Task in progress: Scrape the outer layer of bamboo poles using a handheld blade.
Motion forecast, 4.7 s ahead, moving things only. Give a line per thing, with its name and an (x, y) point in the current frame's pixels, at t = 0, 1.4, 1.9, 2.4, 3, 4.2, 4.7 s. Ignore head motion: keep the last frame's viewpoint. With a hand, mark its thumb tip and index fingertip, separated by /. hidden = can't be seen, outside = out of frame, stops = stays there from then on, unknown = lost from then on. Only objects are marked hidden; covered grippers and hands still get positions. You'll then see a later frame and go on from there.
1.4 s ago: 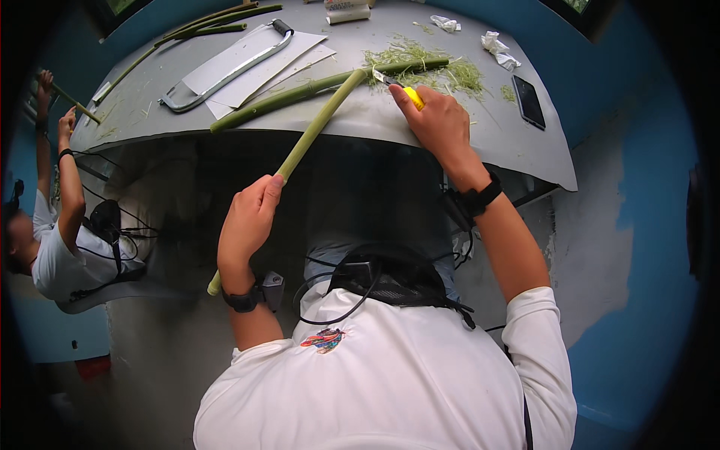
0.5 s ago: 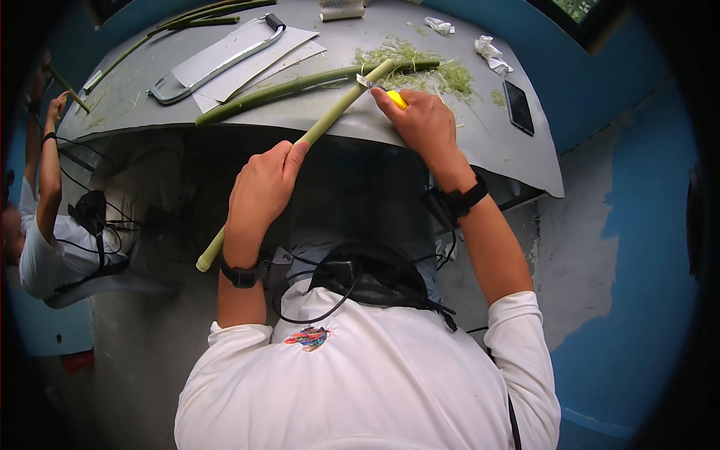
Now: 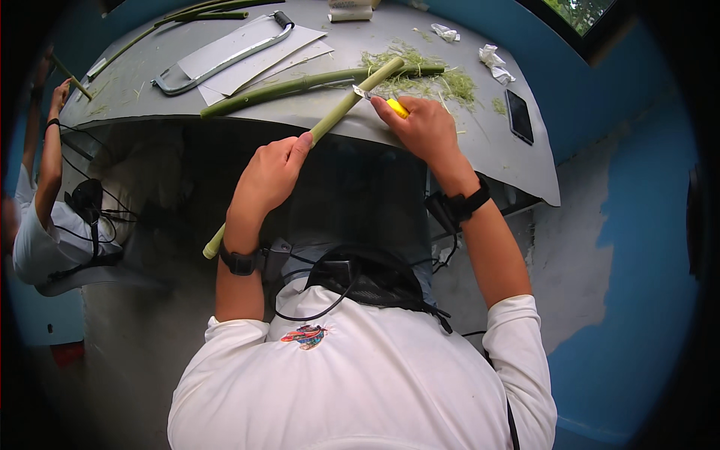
pale green scraped bamboo pole: (314, 135) (254, 178) (306, 141) (313, 137) (280, 167) (287, 153) (310, 135)
left hand: (310, 135)/(293, 163) (247, 181)/(238, 211) (298, 139)/(283, 176) (306, 134)/(293, 170) (271, 164)/(257, 201) (281, 155)/(274, 175) (306, 138)/(290, 157)
right hand: (374, 105)/(404, 122) (384, 92)/(410, 116) (375, 104)/(405, 121) (375, 101)/(405, 120) (378, 96)/(408, 118) (378, 100)/(408, 119) (367, 106)/(401, 123)

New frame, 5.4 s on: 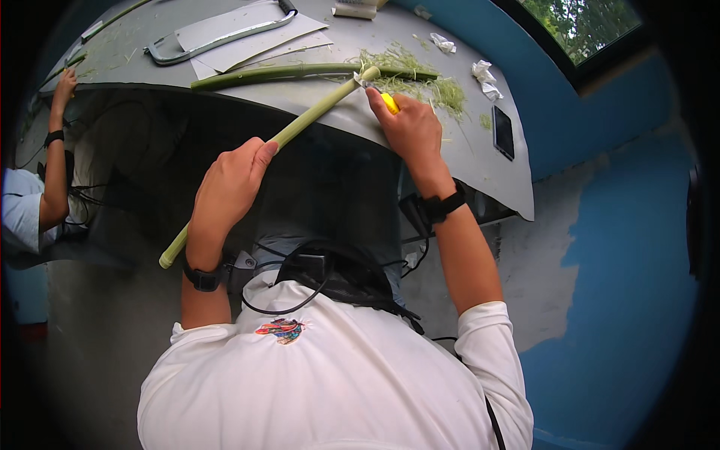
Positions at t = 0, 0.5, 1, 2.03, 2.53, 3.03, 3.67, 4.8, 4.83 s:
pale green scraped bamboo pole: (278, 142) (233, 160) (300, 130) (267, 149) (293, 129) (288, 131) (264, 155) (288, 143) (289, 140)
left hand: (273, 144)/(255, 165) (228, 159)/(220, 187) (297, 130)/(279, 155) (260, 148)/(245, 174) (290, 129)/(271, 154) (283, 133)/(265, 158) (250, 158)/(238, 187) (285, 135)/(271, 169) (285, 135)/(271, 168)

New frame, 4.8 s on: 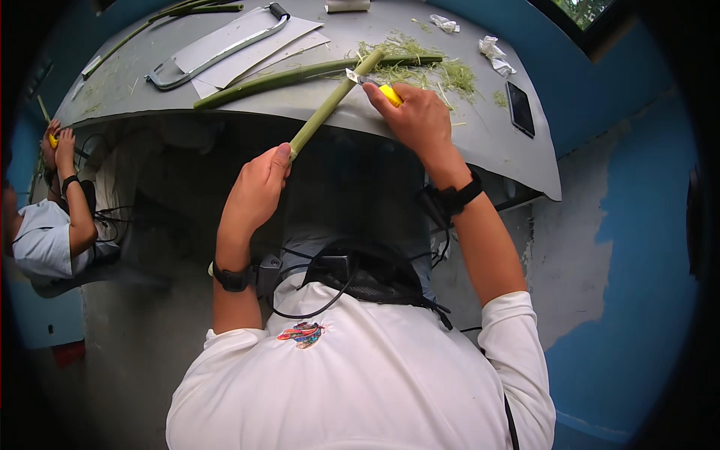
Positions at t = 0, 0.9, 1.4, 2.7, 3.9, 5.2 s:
pale green scraped bamboo pole: (294, 148) (278, 165) (249, 191) (291, 152) (249, 184) (299, 136)
yellow-handled utility knife: (388, 93) (387, 95) (394, 91) (384, 97) (403, 85) (383, 100)
left hand: (287, 144)/(281, 178) (269, 162)/(265, 192) (237, 188)/(240, 223) (283, 148)/(281, 181) (241, 183)/(240, 215) (299, 140)/(288, 161)
right hand: (364, 93)/(397, 111) (365, 93)/(397, 109) (378, 82)/(404, 102) (362, 96)/(395, 113) (385, 80)/(409, 102) (360, 99)/(397, 117)

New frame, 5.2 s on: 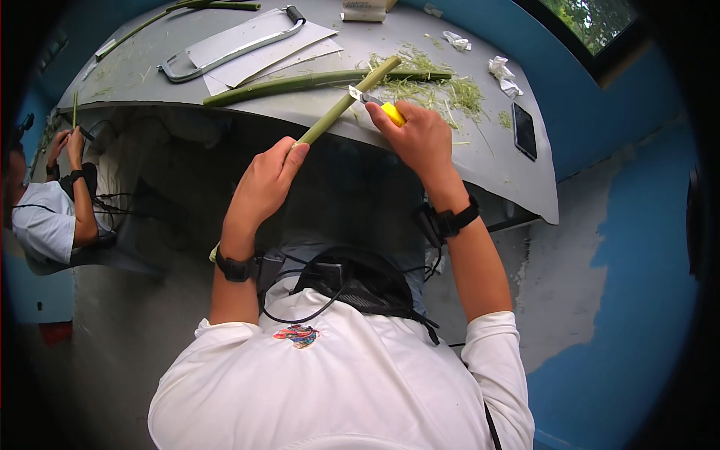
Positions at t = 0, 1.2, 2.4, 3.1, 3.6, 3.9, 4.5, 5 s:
pale green scraped bamboo pole: (305, 141) (284, 153) (273, 174) (262, 168) (305, 132) (310, 129) (299, 135) (304, 131)
left hand: (304, 145)/(292, 164) (285, 157)/(272, 174) (267, 176)/(258, 203) (259, 172)/(252, 192) (298, 133)/(283, 163) (304, 128)/(282, 160) (296, 137)/(274, 166) (301, 131)/(275, 162)

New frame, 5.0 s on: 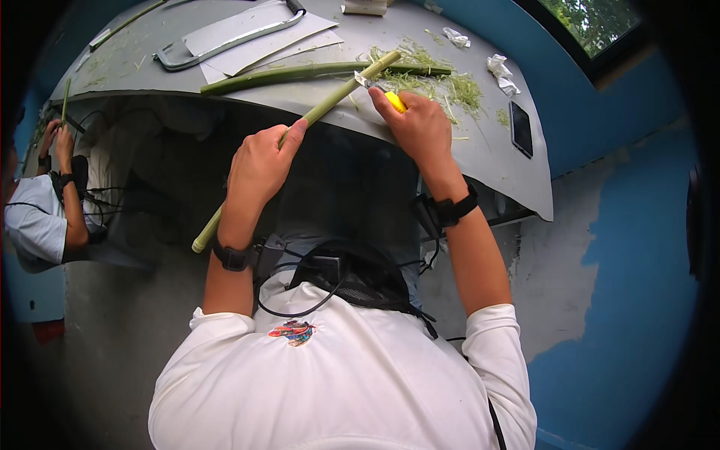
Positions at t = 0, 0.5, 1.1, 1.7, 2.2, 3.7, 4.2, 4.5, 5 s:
pale green scraped bamboo pole: (306, 121) (286, 138) (248, 167) (308, 119) (305, 122) (305, 120) (296, 130) (292, 132) (264, 154)
left hand: (304, 121)/(275, 153) (281, 139)/(258, 174) (239, 165)/(226, 209) (302, 118)/(279, 157) (300, 120)/(277, 158) (299, 118)/(279, 158) (290, 126)/(270, 168) (285, 129)/(268, 172) (256, 150)/(240, 195)

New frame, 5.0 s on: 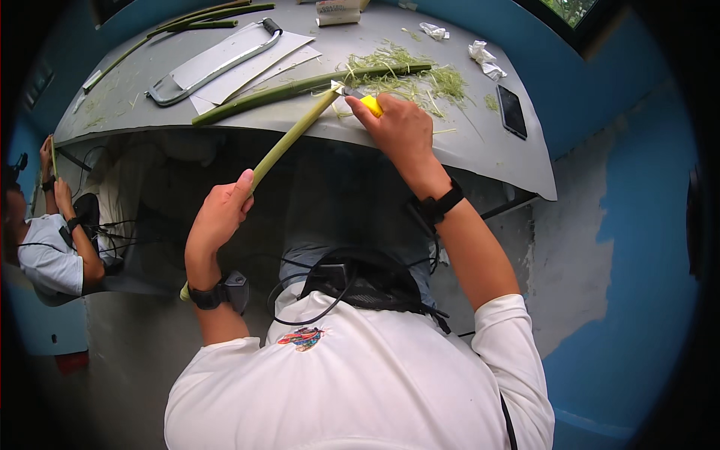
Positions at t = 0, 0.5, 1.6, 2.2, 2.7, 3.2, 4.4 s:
pale green scraped bamboo pole: (258, 174) (217, 207) (293, 139) (257, 183) (243, 189) (268, 156) (266, 161)
left hand: (249, 173)/(241, 216) (212, 199)/(211, 241) (286, 136)/(276, 180) (249, 179)/(243, 222) (234, 184)/(239, 217) (259, 148)/(262, 184) (259, 151)/(255, 184)

